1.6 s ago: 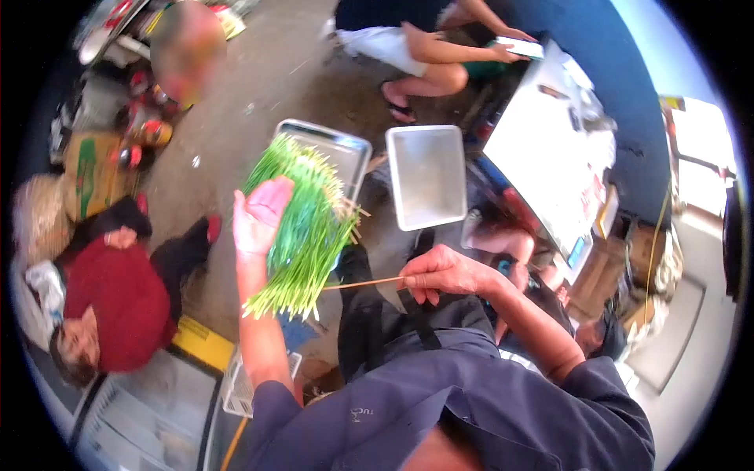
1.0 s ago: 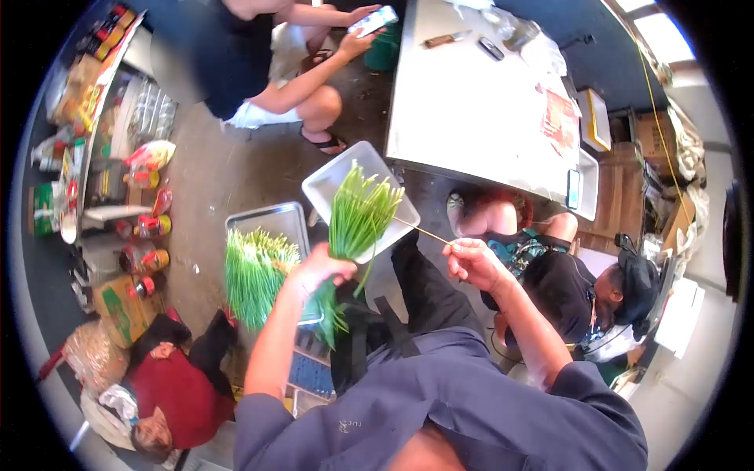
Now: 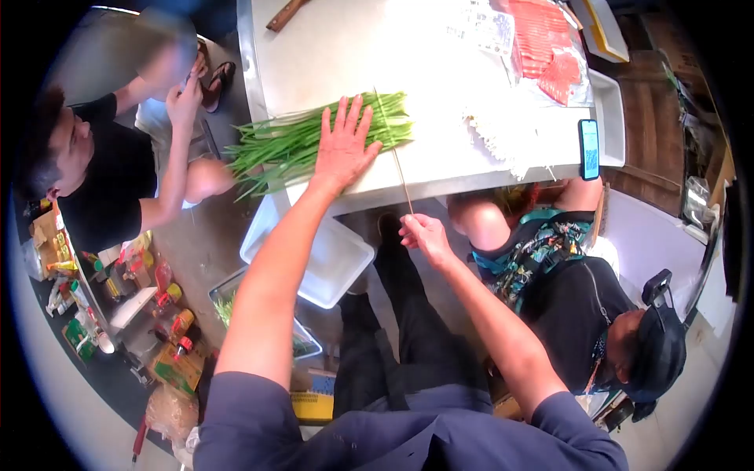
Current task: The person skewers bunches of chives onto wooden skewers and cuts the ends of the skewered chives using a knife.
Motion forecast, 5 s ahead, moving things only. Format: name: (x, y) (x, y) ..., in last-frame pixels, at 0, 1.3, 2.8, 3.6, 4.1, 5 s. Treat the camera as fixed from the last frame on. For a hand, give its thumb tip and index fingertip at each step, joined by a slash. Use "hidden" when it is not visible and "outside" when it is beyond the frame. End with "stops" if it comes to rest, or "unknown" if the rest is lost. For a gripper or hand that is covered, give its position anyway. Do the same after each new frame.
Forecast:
chive bunch on a wooden skewer: (328, 139) (248, 201) hidden hidden hidden hidden
chive bunch on a wooden skewer: hidden (238, 346) (322, 138) (331, 141) (324, 141) (293, 155)
left hand: (379, 143)/(369, 106) (283, 369)/(284, 366) (266, 170)/(259, 162) (364, 151)/(356, 112) (365, 147)/(351, 111) (286, 362)/(286, 360)
right hand: (408, 216)/(401, 224) (251, 344)/(256, 338) (392, 202)/(389, 203) (401, 191)/(400, 193) (405, 190)/(404, 188) (254, 332)/(255, 329)

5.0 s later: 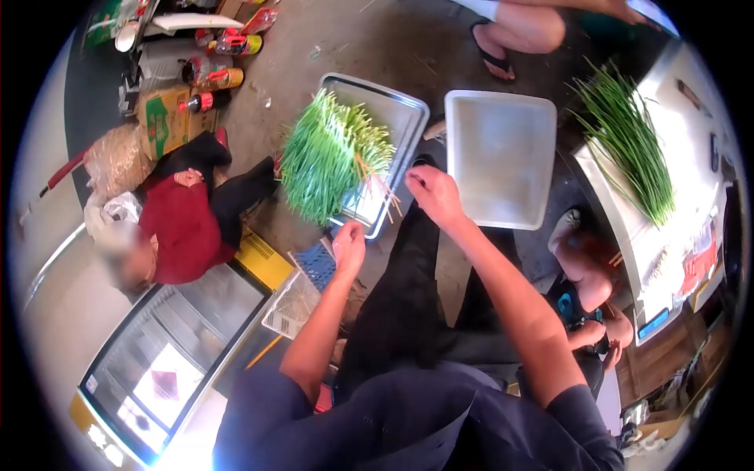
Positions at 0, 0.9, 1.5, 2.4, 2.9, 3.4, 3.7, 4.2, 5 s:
chive bunch on a wooden skewer: (326, 159) (319, 160) (339, 236) (655, 171) (641, 164) (626, 155) (636, 155) (630, 143) (630, 143)
left hand: (358, 228)/(357, 225) (355, 213)/(356, 209) (301, 153)/(350, 177) (655, 168)/(651, 144) (660, 173)/(674, 159) (642, 205)/(665, 189) (638, 209)/(655, 192) (344, 206)/(344, 203) (352, 150)/(355, 153)
right hand: (410, 181)/(408, 177) (376, 182)/(377, 183) (430, 284)/(431, 280) (631, 261)/(628, 259) (629, 244)/(625, 243) (633, 257)/(636, 255) (583, 244)/(585, 237) (417, 192)/(414, 189) (382, 173)/(385, 168)

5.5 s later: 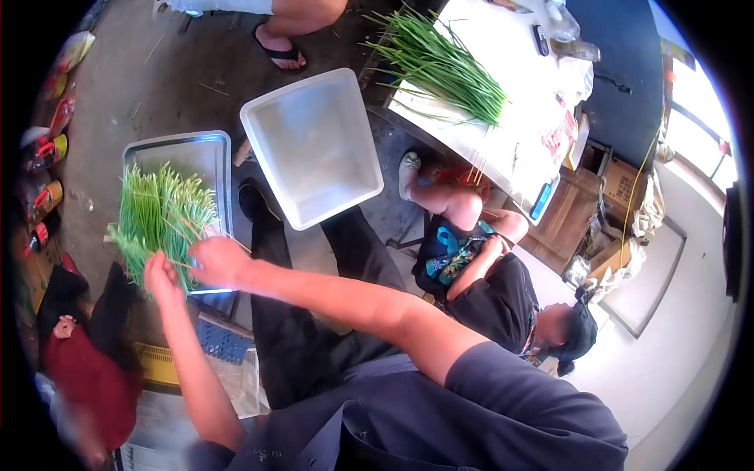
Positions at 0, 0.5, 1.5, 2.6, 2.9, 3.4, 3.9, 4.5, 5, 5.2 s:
chive bunch on a wooden skewer: (151, 241) (186, 266) (484, 96) (447, 82) (455, 80) (447, 72) stops
chive bunch on a wooden skewer: hidden hidden hidden hidden hidden (177, 234) (137, 237) (128, 257) (299, 233) (397, 177)
left hand: (159, 250)/(159, 256) (167, 315)/(166, 304) (486, 119)/(476, 105) (489, 116)/(504, 90) (493, 118)/(504, 88) (304, 201)/(298, 191) (223, 313)/(224, 312) (119, 295)/(121, 285) (211, 187)/(308, 199) (401, 256)/(393, 221)
right hand: (197, 270)/(202, 263) (313, 291)/(312, 287) (503, 189)/(497, 183) (487, 155)/(482, 152) (498, 174)/(503, 166) (377, 200)/(372, 196) (199, 208)/(203, 202) (219, 228)/(215, 227) (422, 251)/(418, 245) (456, 243)/(449, 241)

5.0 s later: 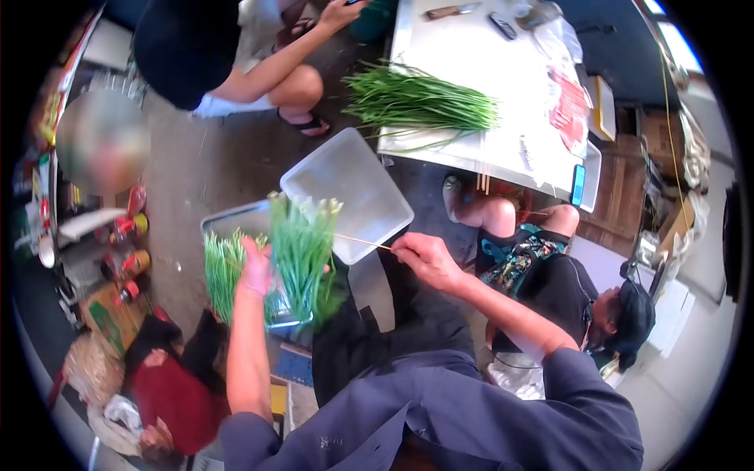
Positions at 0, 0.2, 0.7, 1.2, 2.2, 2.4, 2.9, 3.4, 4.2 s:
chive bunch on a wooden skewer: (302, 253) (371, 206) (453, 100) (445, 107) (426, 104) stops
chive bunch on a wooden skewer: hidden hidden hidden hidden hidden hidden (223, 280) (220, 279) (203, 299)
left hand: (246, 234)/(309, 234) (368, 258)/(378, 237) (450, 101)/(439, 87) (493, 115)/(498, 94) (486, 113)/(487, 88) (425, 169)/(418, 148) (247, 284)/(248, 284) (239, 265)/(239, 267) (251, 300)/(250, 293)
right hand: (398, 254)/(396, 251) (448, 245)/(443, 244) (496, 175)/(490, 174) (491, 172)/(488, 169) (484, 204)/(487, 196) (445, 229)/(443, 224) (318, 254)/(316, 252) (304, 265)/(302, 263) (283, 296)/(286, 294)

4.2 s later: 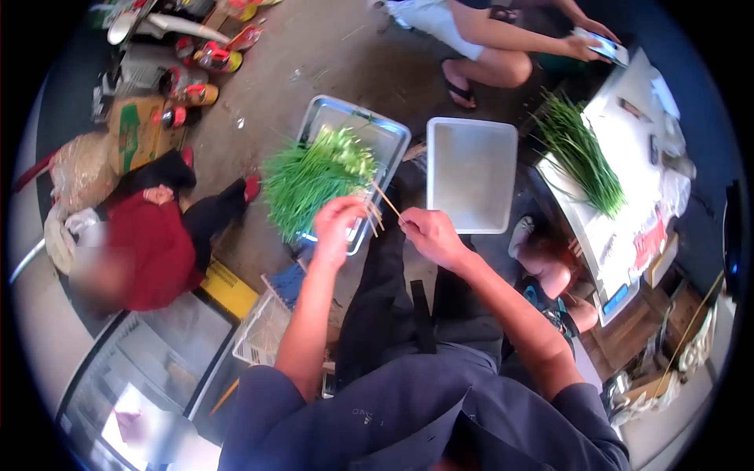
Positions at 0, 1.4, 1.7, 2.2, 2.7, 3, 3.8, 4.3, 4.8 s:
chive bunch on a wooden skewer: (316, 171) (579, 217) (609, 180) (602, 176) (586, 171) (584, 166) (582, 157) stops
chive bunch on a wooden skewer: hidden hidden hidden hidden hidden hidden (315, 170) (305, 170) (291, 176)
left hand: (356, 207)/(357, 198) (577, 239)/(572, 226) (609, 188)/(609, 167) (616, 194)/(634, 177) (605, 207)/(620, 191) (609, 207)/(620, 187) (343, 169)/(335, 175) (337, 171)/(337, 176) (334, 200)/(334, 197)
right hand: (404, 226)/(406, 226) (586, 297)/(581, 292) (598, 255)/(593, 250) (591, 246)/(586, 242) (585, 245)/(583, 240) (582, 263)/(582, 260) (464, 223)/(460, 221) (426, 219)/(423, 216) (355, 221)/(357, 213)

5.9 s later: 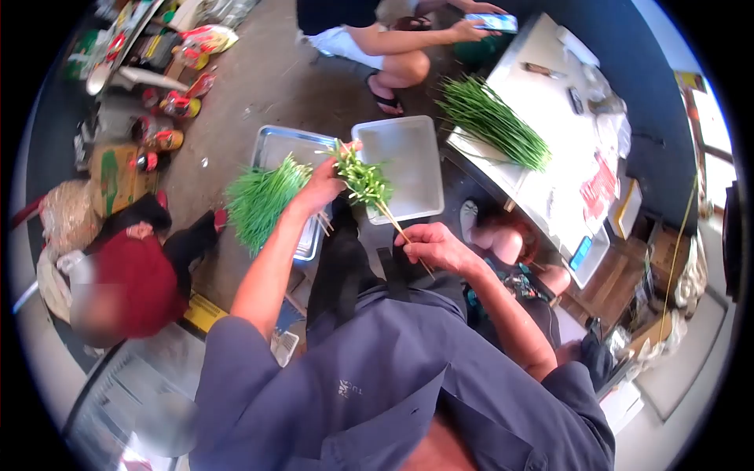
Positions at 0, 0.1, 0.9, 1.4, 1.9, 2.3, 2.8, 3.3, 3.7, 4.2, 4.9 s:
chive bunch on a wooden skewer: (359, 180) (371, 186) (453, 200) (453, 208) (499, 137) (502, 132) (488, 131) (500, 131) stops
left hand: (345, 185)/(359, 147) (360, 183)/(380, 147) (471, 163)/(484, 163) (484, 184)/(479, 213) (502, 135)/(499, 121) (527, 127)/(535, 109) (529, 156)/(541, 139) (541, 156)/(553, 138) (423, 202)/(422, 193) (313, 243)/(311, 241) (393, 251)/(393, 244)
right hand: (406, 248)/(397, 245) (421, 253)/(412, 252) (496, 226)/(492, 224) (524, 228)/(519, 235) (540, 181)/(534, 187) (540, 167)/(536, 172) (529, 174)/(525, 173) (493, 245)/(489, 242) (464, 225)/(461, 221) (438, 230)/(435, 227) (449, 284)/(447, 277)

